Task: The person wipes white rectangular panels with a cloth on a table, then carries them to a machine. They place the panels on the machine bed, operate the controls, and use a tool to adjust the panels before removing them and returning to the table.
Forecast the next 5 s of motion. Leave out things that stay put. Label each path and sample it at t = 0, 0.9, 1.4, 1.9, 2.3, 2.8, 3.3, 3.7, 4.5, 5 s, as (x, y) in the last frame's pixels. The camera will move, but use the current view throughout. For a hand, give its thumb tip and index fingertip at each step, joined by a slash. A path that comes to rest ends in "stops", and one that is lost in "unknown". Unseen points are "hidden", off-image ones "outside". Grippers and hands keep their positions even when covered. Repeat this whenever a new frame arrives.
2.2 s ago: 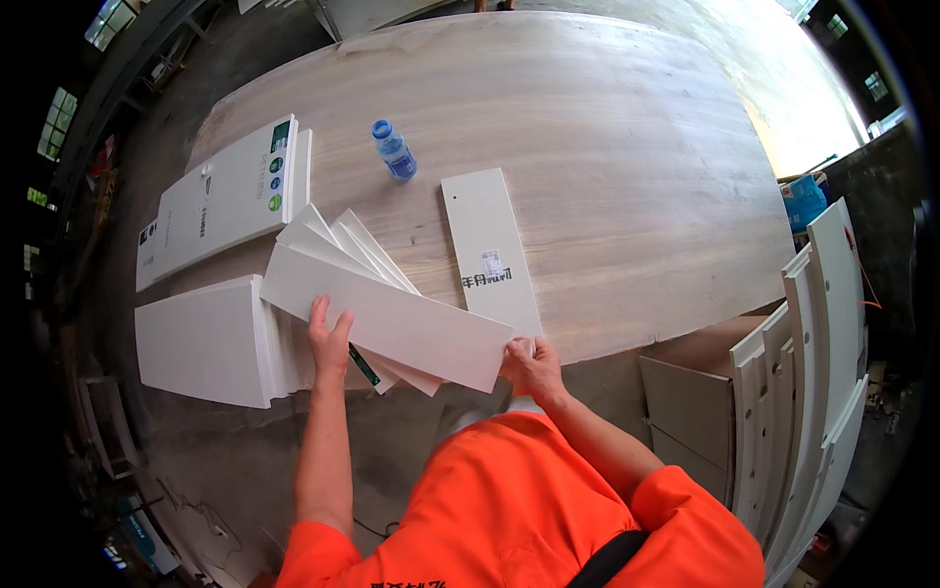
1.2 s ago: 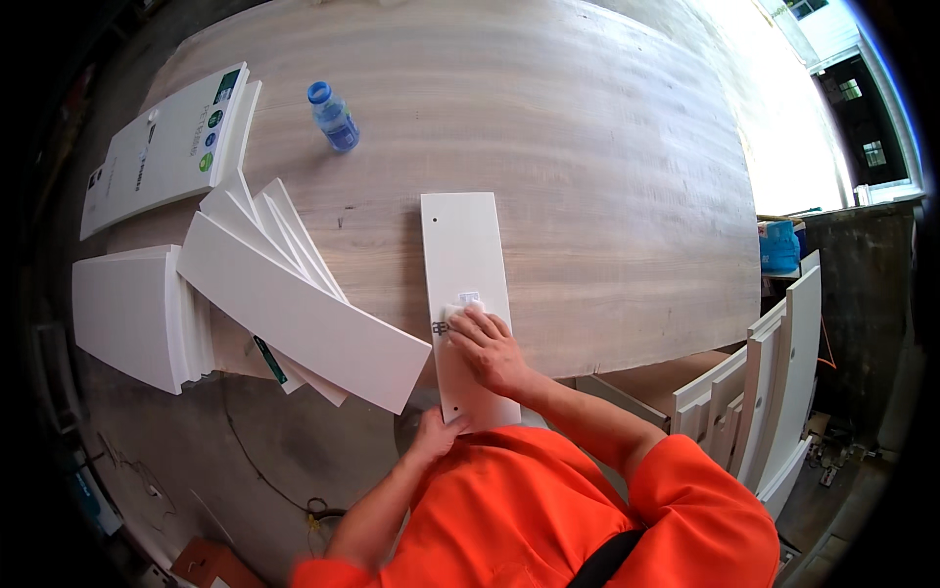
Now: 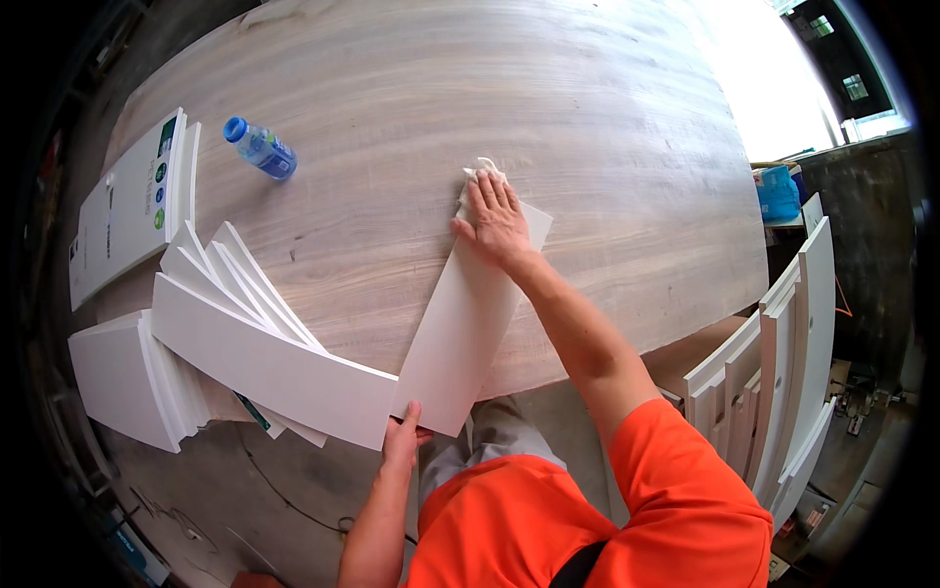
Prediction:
white panel with label and black lettering: (467, 323) (467, 309) (481, 306) (475, 315) (469, 322) (471, 328) (464, 348) (464, 352) (469, 384) (295, 397)
white wiping cloth: (482, 176) (464, 247) (543, 199) (477, 220) (460, 243) (418, 380) (442, 400) (457, 392) (405, 271) (405, 271)
left hand: (413, 401)/(416, 404) (412, 403)/(415, 405) (410, 403)/(408, 404) (411, 402)/(413, 405) (412, 399)/(416, 403) (366, 399)/(403, 395) (375, 394)/(409, 394) (378, 393)/(413, 392) (482, 433)/(484, 411) (300, 415)/(316, 416)
right hand: (448, 232)/(467, 190) (438, 314)/(461, 250) (482, 241)/(538, 204) (429, 287)/(471, 226) (420, 296)/(442, 243) (401, 441)/(404, 393) (435, 467)/(440, 415) (465, 430)/(454, 416) (526, 310)/(540, 311) (353, 350)/(361, 334)

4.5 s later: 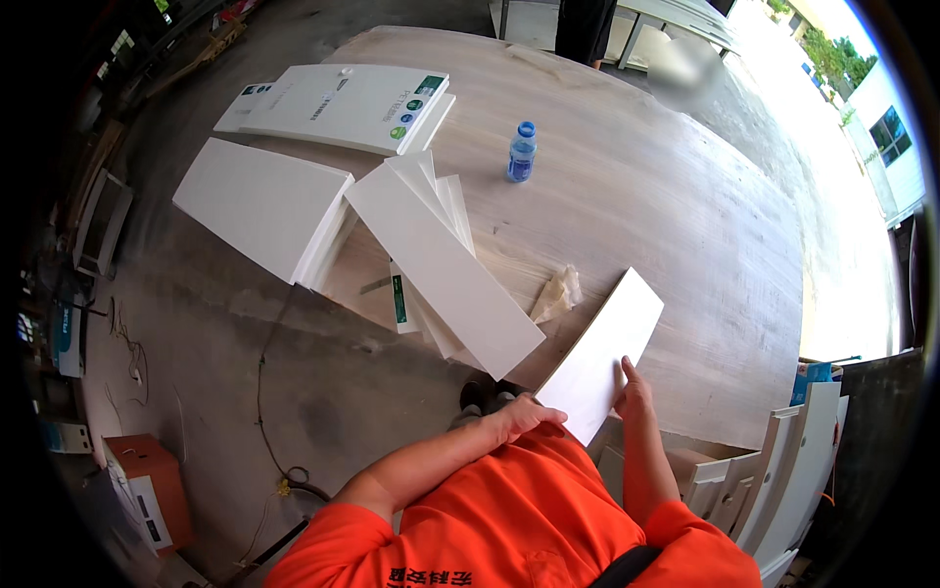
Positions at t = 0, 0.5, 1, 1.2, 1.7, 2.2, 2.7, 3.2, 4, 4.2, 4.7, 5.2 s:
long white panel: (438, 268) (438, 268) (415, 269) (423, 267) (180, 253) (99, 288) (84, 250) (132, 141) (220, 35) (252, 8) outside outside
white panel with label and black lettering: (599, 356) (522, 283) (448, 269) (443, 262) (203, 274) (110, 288) (87, 265) (125, 157) (211, 45) (242, 18) outside outside
left hand: (562, 415)/(566, 404) (428, 330)/(431, 342) (451, 310)/(452, 318) (435, 311)/(438, 315) (185, 316)/(193, 288) (110, 306)/(117, 300) (85, 287)/(93, 277) (121, 168)/(131, 164) (204, 50)/(215, 48) (235, 21)/(246, 20) outside outside
right hand: (621, 356)/(622, 369) (539, 298)/(541, 296) (463, 281)/(473, 284) (463, 286)/(478, 282) (236, 325)/(259, 299) (119, 282)/(134, 277) (92, 247)/(98, 237) (126, 151)/(138, 142) (210, 44)/(222, 39) (240, 19)/(252, 16) outside outside

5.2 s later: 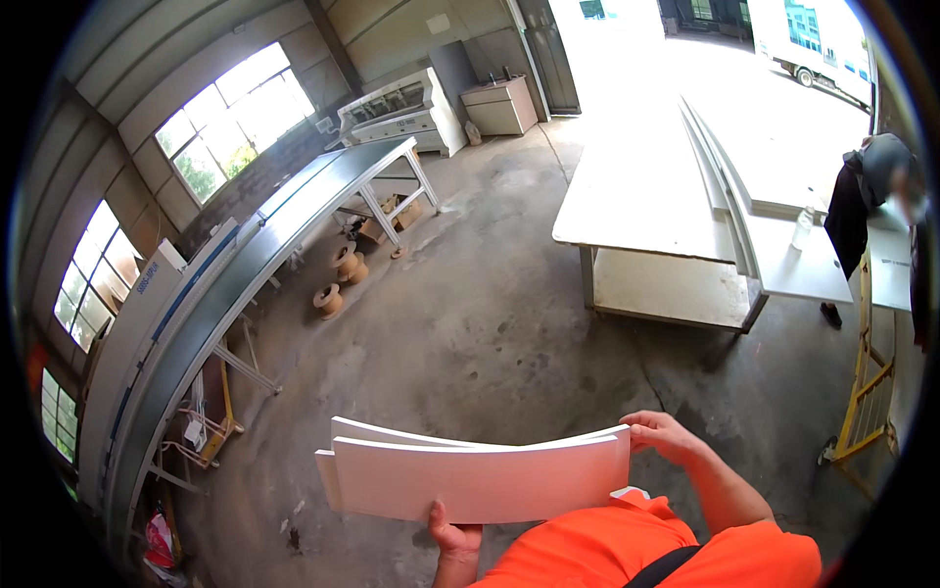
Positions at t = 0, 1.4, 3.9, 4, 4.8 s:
long white panel: (470, 444) (416, 147) (452, 147) (454, 148) (465, 154)
white panel with label and black lettering: (473, 482) (414, 150) (453, 143) (455, 144) (465, 151)
left hand: (437, 503)/(450, 475) (399, 162)/(403, 164) (433, 150)/(435, 153) (429, 151)/(430, 154) (411, 152)/(411, 153)
right hand: (631, 427)/(619, 423) (449, 128)/(448, 138) (453, 136)/(455, 141) (455, 137)/(457, 142) (463, 145)/(465, 150)

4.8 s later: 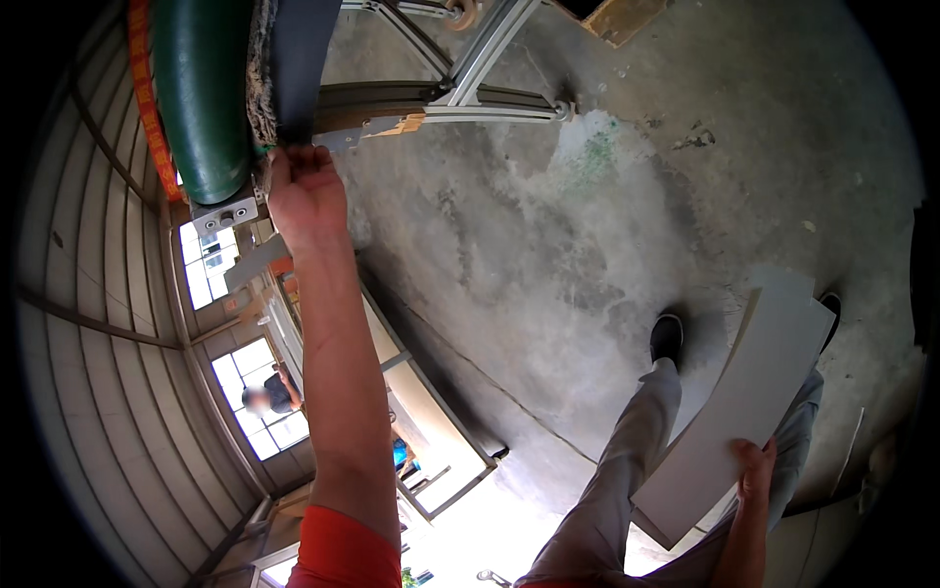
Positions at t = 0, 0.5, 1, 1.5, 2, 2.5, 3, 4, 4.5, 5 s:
left hand: (271, 153)/(279, 149) (270, 154)/(279, 150) (269, 155)/(279, 152) (248, 166)/(261, 170) (262, 158)/(265, 158) (266, 155)/(272, 151) (314, 166)/(267, 160) (515, 493)/(518, 486) unknown

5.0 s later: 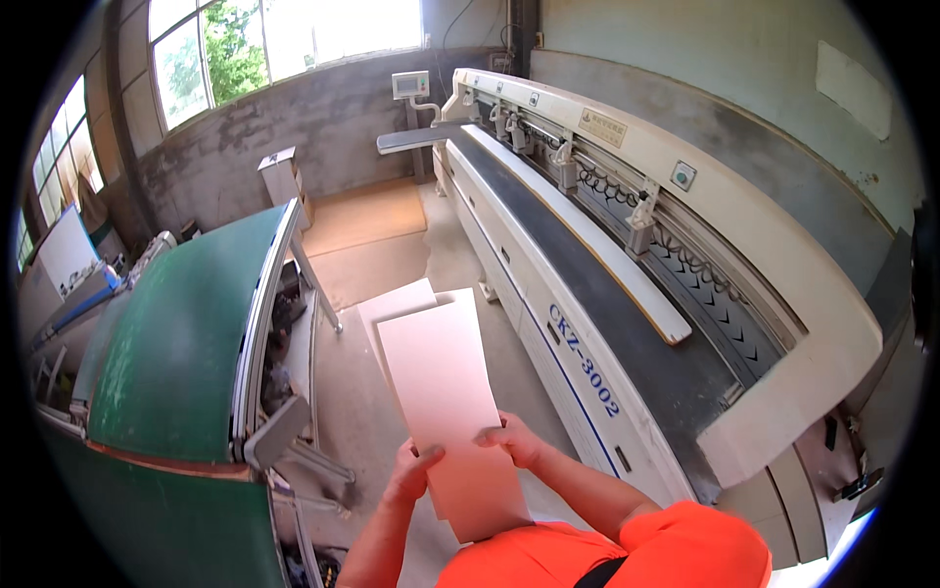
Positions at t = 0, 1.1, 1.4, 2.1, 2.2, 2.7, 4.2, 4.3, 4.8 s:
long white panel: (433, 397) (379, 202) (404, 185) (402, 158) (407, 154) (409, 138) (414, 119) stops
white panel with label and black lettering: (451, 412) (398, 181) (420, 164) (407, 143) (409, 139) (413, 126) (421, 113) (426, 113) (442, 118)
long narrow white board with raw edge: (576, 220) (559, 210) (537, 207) (517, 186) (551, 235) stops
left hand: (438, 451)/(439, 436) (373, 215)/(370, 217) (398, 191)/(397, 195) (400, 159)/(402, 165) (403, 154)/(406, 161) (406, 141)/(410, 147) (420, 127)/(420, 129) (424, 128)/(425, 129) (438, 129)/(440, 132)
right hand: (479, 442)/(462, 423) (558, 236)/(585, 224) (546, 254)/(569, 236) (513, 226)/(531, 221) (488, 198)/(499, 199) (425, 143)/(428, 148) (431, 130)/(432, 128) (435, 131)/(438, 129) (457, 137)/(457, 141)

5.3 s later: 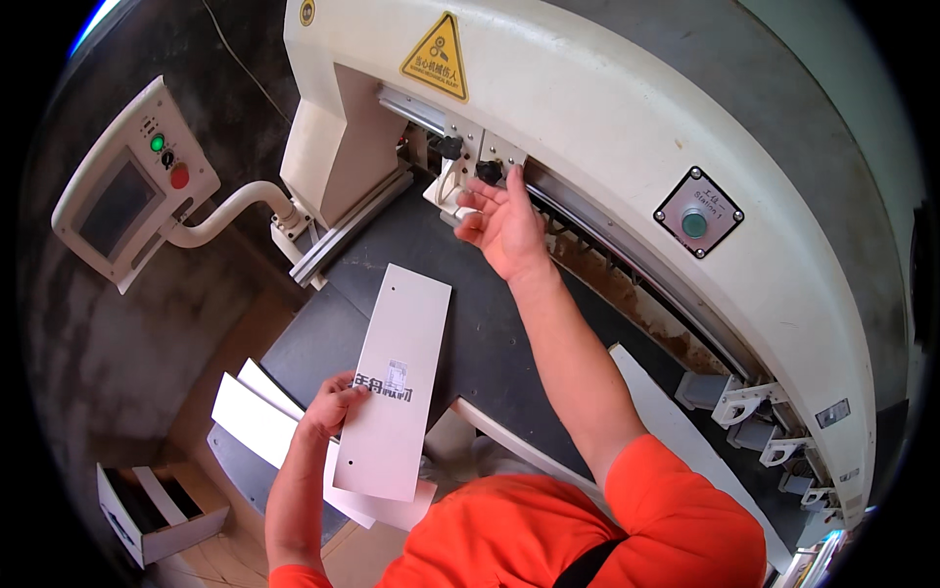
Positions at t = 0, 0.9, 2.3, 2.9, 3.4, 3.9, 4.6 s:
white panel with label and black lettering: (394, 382) (415, 365) (414, 359) (499, 310) (509, 265) stops
long narrow white board with raw edge: (683, 441) (683, 441) (704, 462) (695, 453) stops
sliding machine clamp with black knob: (496, 168) (494, 177) (611, 284) stops
left hand: (366, 390)/(374, 381) (439, 221)/(428, 209) (452, 375)/(409, 331) (468, 336)/(493, 307) (485, 278)/(494, 255) (316, 270)/(291, 237) (167, 235)/(141, 214)
right hand: (508, 175)/(471, 192) (469, 184)/(488, 205) (574, 379)/(595, 353) (529, 379)/(544, 346) (515, 341)/(531, 307) (527, 379)/(543, 345) (544, 441)/(557, 416)

